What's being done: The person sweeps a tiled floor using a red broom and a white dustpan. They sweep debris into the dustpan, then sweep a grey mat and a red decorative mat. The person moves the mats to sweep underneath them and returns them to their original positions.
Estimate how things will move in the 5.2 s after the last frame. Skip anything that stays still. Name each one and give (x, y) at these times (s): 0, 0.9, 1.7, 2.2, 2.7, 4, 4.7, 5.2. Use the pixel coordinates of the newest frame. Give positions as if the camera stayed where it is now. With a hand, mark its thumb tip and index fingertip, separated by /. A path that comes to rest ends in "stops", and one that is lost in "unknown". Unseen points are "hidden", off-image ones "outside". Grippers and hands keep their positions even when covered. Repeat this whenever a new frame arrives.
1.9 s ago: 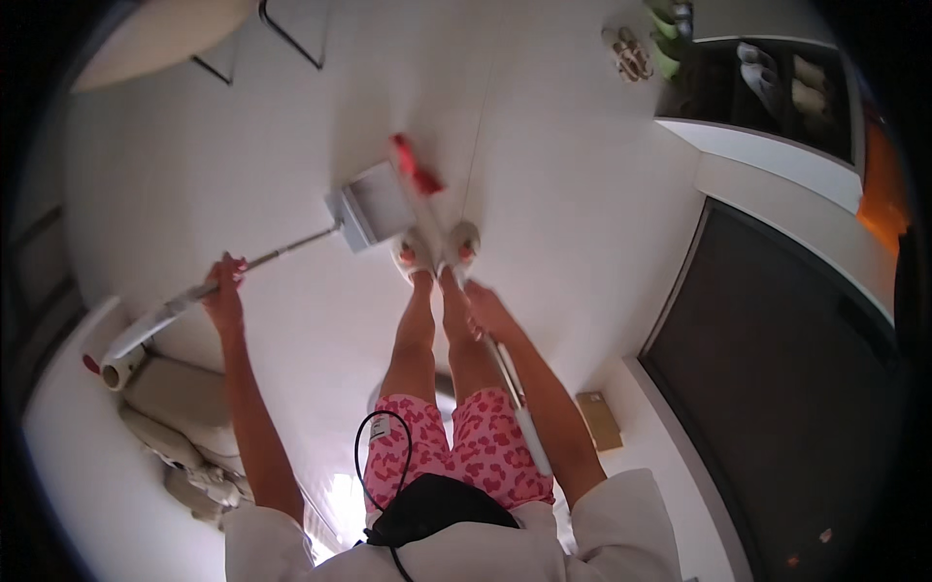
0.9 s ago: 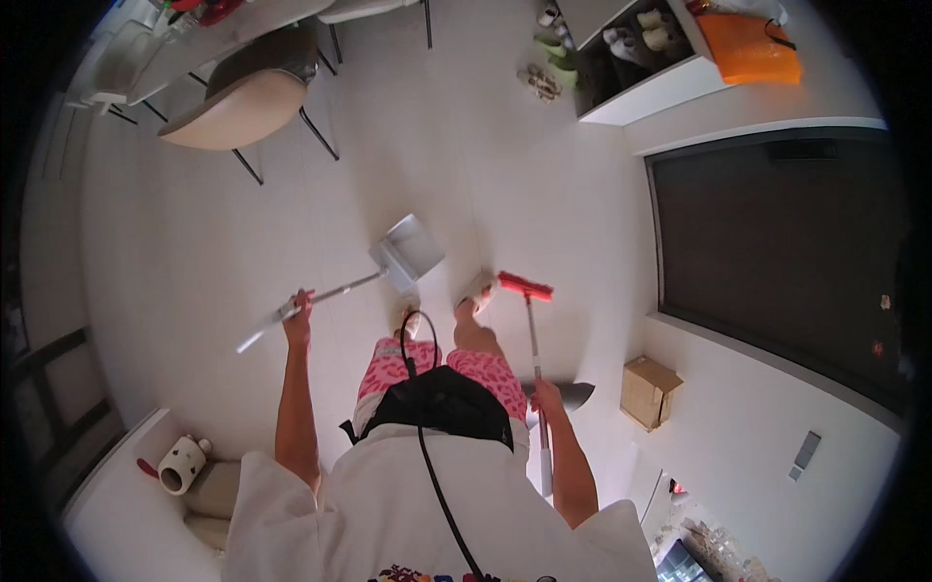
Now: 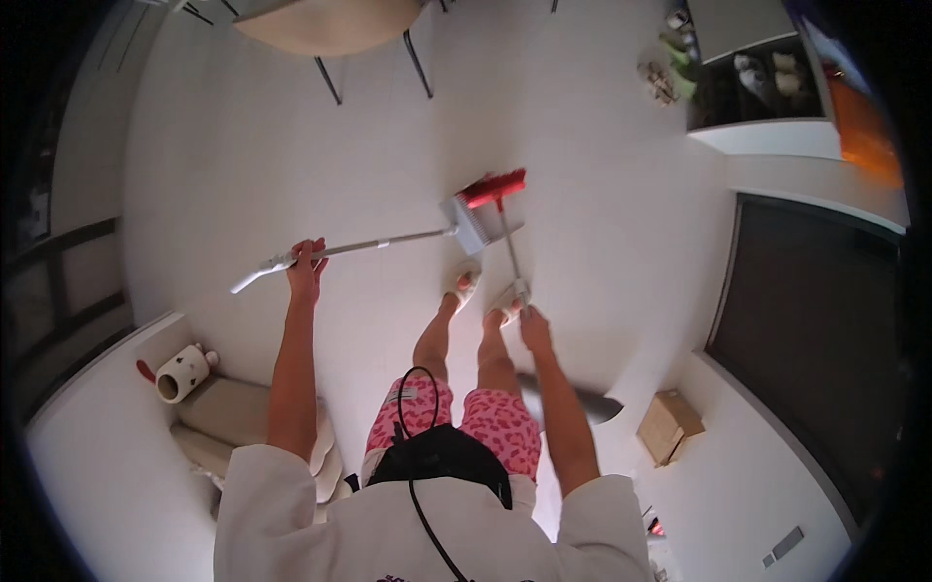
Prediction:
red broom with silver handle: (495, 191) (482, 182) (495, 225) (484, 207) (484, 198) (512, 201) (481, 226) (484, 219)
white long-handled dustpan: (479, 221) (471, 211) (469, 222) (466, 225) stops
left hand: (306, 243)/(310, 241) (281, 262)/(284, 258) (291, 252)/(295, 247) (297, 249)/(301, 244) (300, 251)/(304, 244) (306, 246)/(309, 241) stops
right hand: (520, 311)/(522, 311) (537, 300)/(542, 291) (555, 332)/(562, 329) (528, 328)/(536, 324) (534, 324)/(542, 319) (559, 335)/(568, 325) (546, 351)/(554, 338) (542, 347)/(552, 335)

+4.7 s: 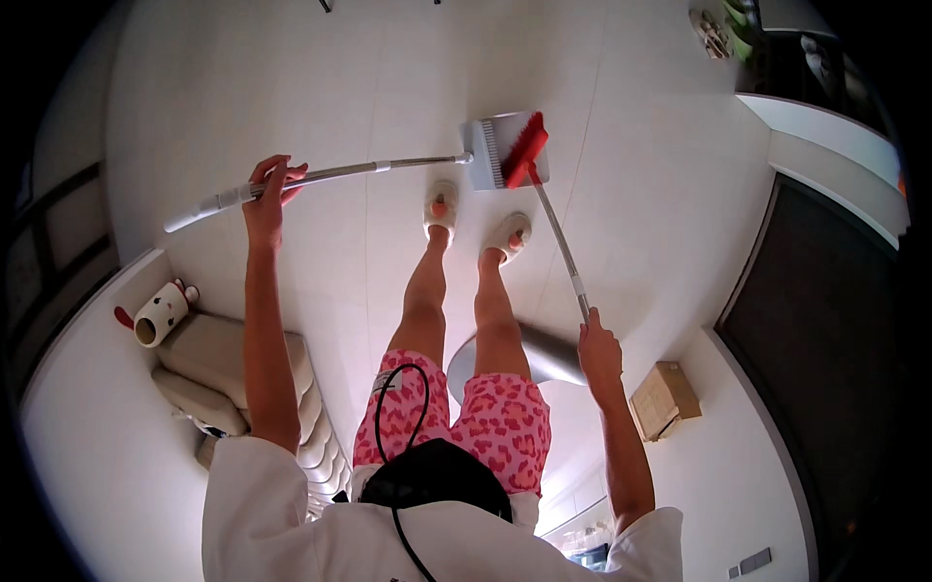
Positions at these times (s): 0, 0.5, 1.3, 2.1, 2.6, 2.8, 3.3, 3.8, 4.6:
red broom with silver handle: (526, 153) (530, 144) (540, 144) (557, 120) (554, 143) (556, 127) (553, 121) (532, 123) (560, 154)
white long-handled dustpan: (502, 151) (503, 152) (510, 151) (521, 149) (524, 151) (522, 151) (534, 146) (530, 144) (552, 148)
left hand: (282, 165)/(287, 157) (286, 163)/(292, 155) (276, 167)/(281, 158) (278, 164)/(283, 157) (278, 165)/(283, 157) (275, 165)/(280, 157) (277, 171)/(280, 162) (262, 175)/(262, 167) (292, 180)/(294, 172)
right hand: (584, 328)/(595, 313) (580, 322)/(593, 308) (567, 319)/(579, 308) (579, 316)/(592, 302) (587, 305)/(597, 289) (585, 308)/(595, 297) (558, 290)/(566, 287) (571, 284)/(579, 275) (561, 313)/(571, 302)

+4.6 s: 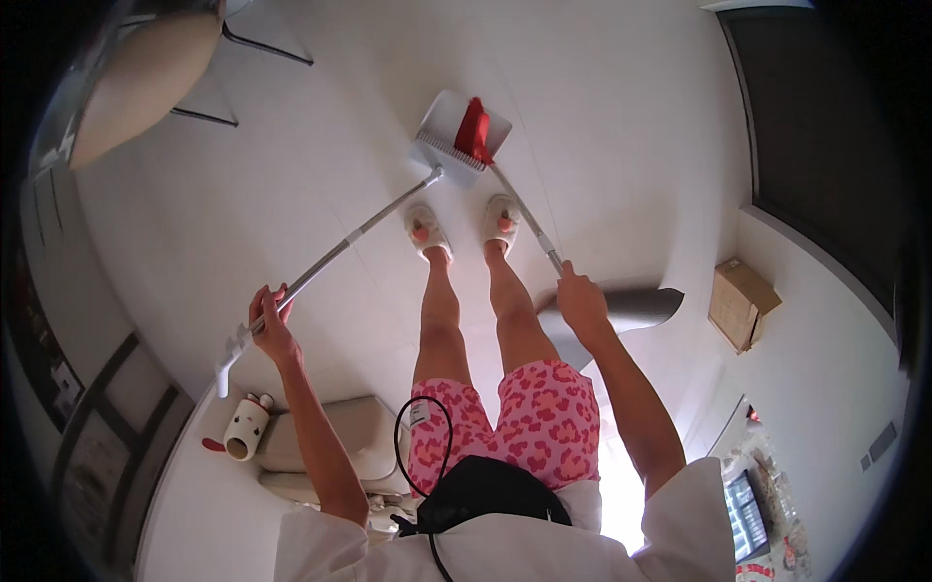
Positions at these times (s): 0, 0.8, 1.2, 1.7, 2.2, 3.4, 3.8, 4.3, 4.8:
red broom with silver handle: (476, 134) (468, 115) (491, 97) (474, 101) (474, 108) (511, 139) (523, 126) (496, 132) (576, 168)
white long-handled dustpan: (460, 135) (465, 149) (468, 144) (467, 149) (465, 152) (474, 142) (481, 141) (475, 147) (497, 192)
left hand: (265, 295)/(264, 287) (267, 280)/(267, 271) (264, 282)/(265, 272) (260, 281)/(260, 271) (261, 280)/(261, 270) (280, 267)/(280, 257) (282, 262)/(283, 253) (285, 265)/(286, 256) (281, 278)/(283, 275)
right hand: (561, 281)/(569, 264) (587, 271)/(593, 253) (574, 264)/(582, 248) (580, 271)/(588, 253) (590, 264)/(596, 247) (597, 288)/(605, 272) (601, 284)/(609, 266) (567, 280)/(575, 274) (584, 343)/(579, 349)

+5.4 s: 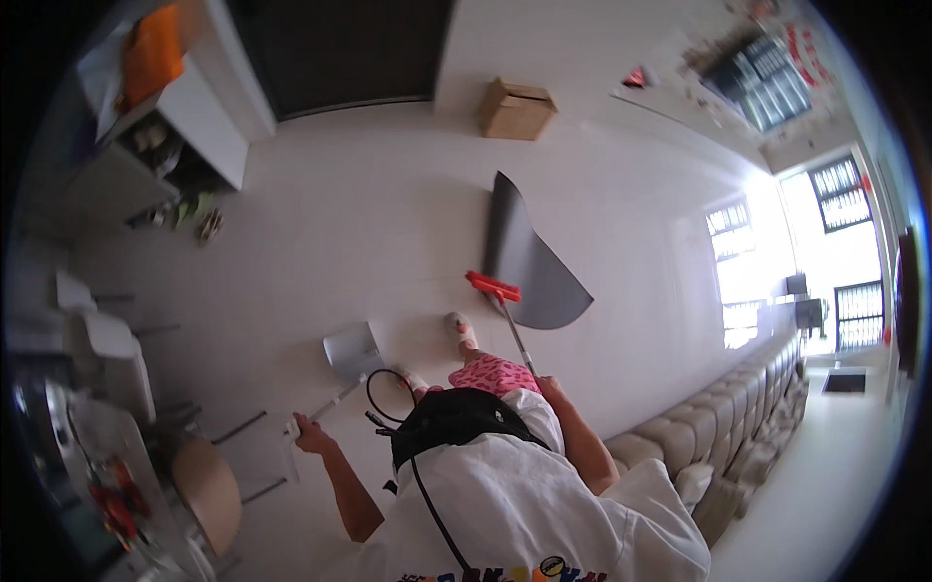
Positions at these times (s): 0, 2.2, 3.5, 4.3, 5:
red broom with silver handle: (494, 287) (590, 319) (573, 220) (521, 171) (525, 162)
left hand: (294, 411)/(303, 416) (333, 323)/(335, 329) (507, 269)/(503, 263) (548, 189)/(547, 197) (558, 186)/(554, 182)
right hand: (524, 381)/(528, 386) (562, 391)/(558, 398) (583, 269)/(585, 274) (502, 211)/(504, 212) (518, 204)/(520, 204)

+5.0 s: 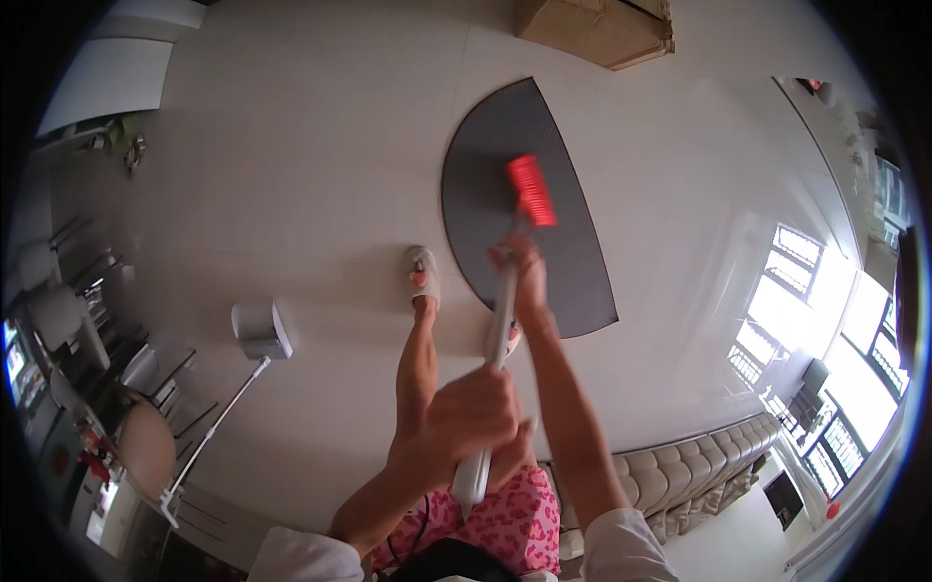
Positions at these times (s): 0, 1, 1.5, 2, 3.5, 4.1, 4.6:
red broom with silver handle: (530, 191) (522, 209) (447, 200) (589, 277) (524, 250) (648, 349) (657, 326)
left hand: (517, 428)/(494, 442) (489, 568)/(452, 573) (521, 542)/(493, 555) (520, 484)/(501, 493) (480, 533)/(451, 550) (595, 495)/(587, 496) (603, 553)/(598, 559)
right hand: (494, 251)/(499, 249) (473, 303)/(477, 288) (416, 299)/(420, 292) (507, 317)/(518, 317) (419, 321)/(417, 319) (577, 371)/(584, 372) (571, 374)/(573, 378)

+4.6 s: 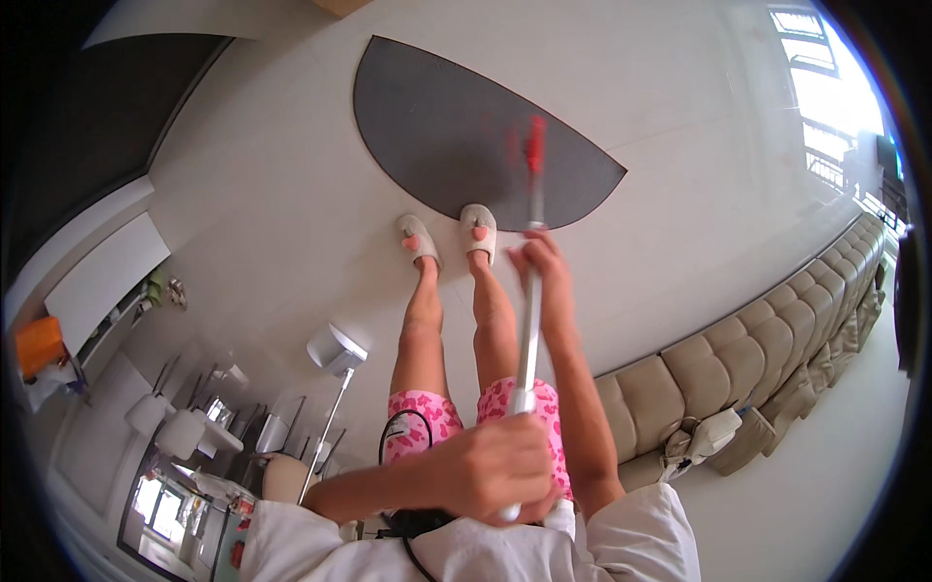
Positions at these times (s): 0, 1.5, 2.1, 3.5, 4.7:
red broom with silver handle: (536, 148) (334, 163) (509, 235) (557, 227) (272, 123)
left hand: (544, 468)/(525, 477) (362, 426)/(346, 438) (463, 511)/(437, 508) (549, 466)/(529, 464) (322, 342)/(313, 357)
right hand: (516, 250)/(524, 253) (381, 222)/(378, 225) (493, 304)/(505, 307) (522, 273)/(529, 279) (310, 210)/(304, 210)

